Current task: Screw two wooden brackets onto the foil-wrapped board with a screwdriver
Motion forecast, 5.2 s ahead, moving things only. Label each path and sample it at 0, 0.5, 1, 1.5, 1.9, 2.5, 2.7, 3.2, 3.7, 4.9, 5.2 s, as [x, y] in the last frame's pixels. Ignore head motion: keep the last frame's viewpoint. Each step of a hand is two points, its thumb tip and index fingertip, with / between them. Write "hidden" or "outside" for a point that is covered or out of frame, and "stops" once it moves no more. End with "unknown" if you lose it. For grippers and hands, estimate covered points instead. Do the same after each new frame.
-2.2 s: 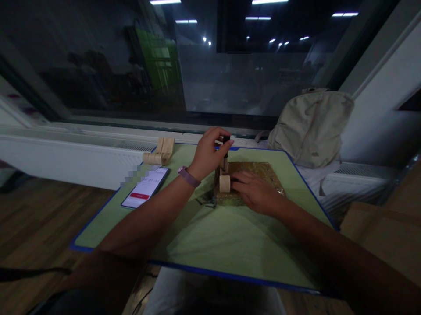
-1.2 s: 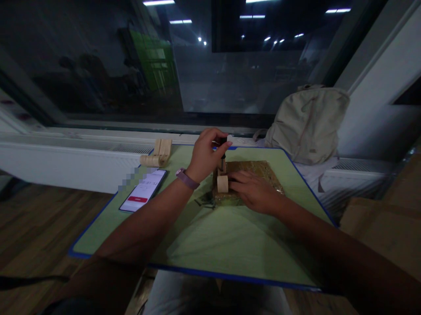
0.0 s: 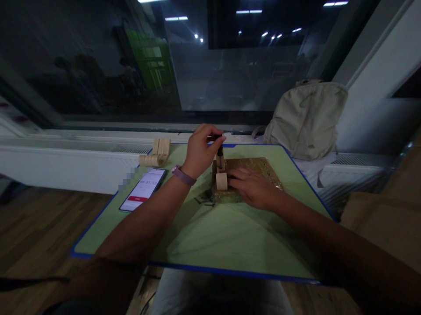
left hand: [223, 138]/[222, 137] [228, 140]/[225, 139] [225, 138]/[228, 137] [227, 139]/[224, 140] [228, 141]/[230, 139] [226, 139]/[227, 139] [220, 138]/[226, 137] [224, 139]/[230, 136] [223, 138]/[227, 137] [226, 142]/[228, 139] [228, 142]/[227, 141]

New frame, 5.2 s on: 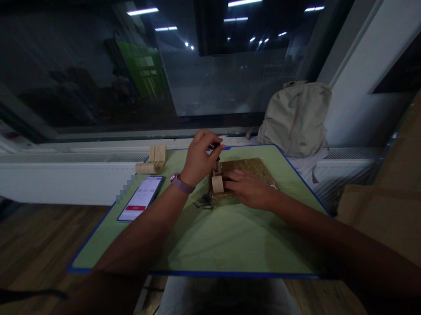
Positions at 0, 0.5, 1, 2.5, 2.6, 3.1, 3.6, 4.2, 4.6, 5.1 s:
left hand: [222, 145]/[220, 144] [222, 144]/[221, 143] [223, 143]/[223, 141] [219, 142]/[223, 140] [220, 143]/[225, 140] [217, 143]/[223, 139] [218, 145]/[225, 140] [219, 144]/[222, 138] [216, 140]/[220, 133] [218, 140]/[218, 133]

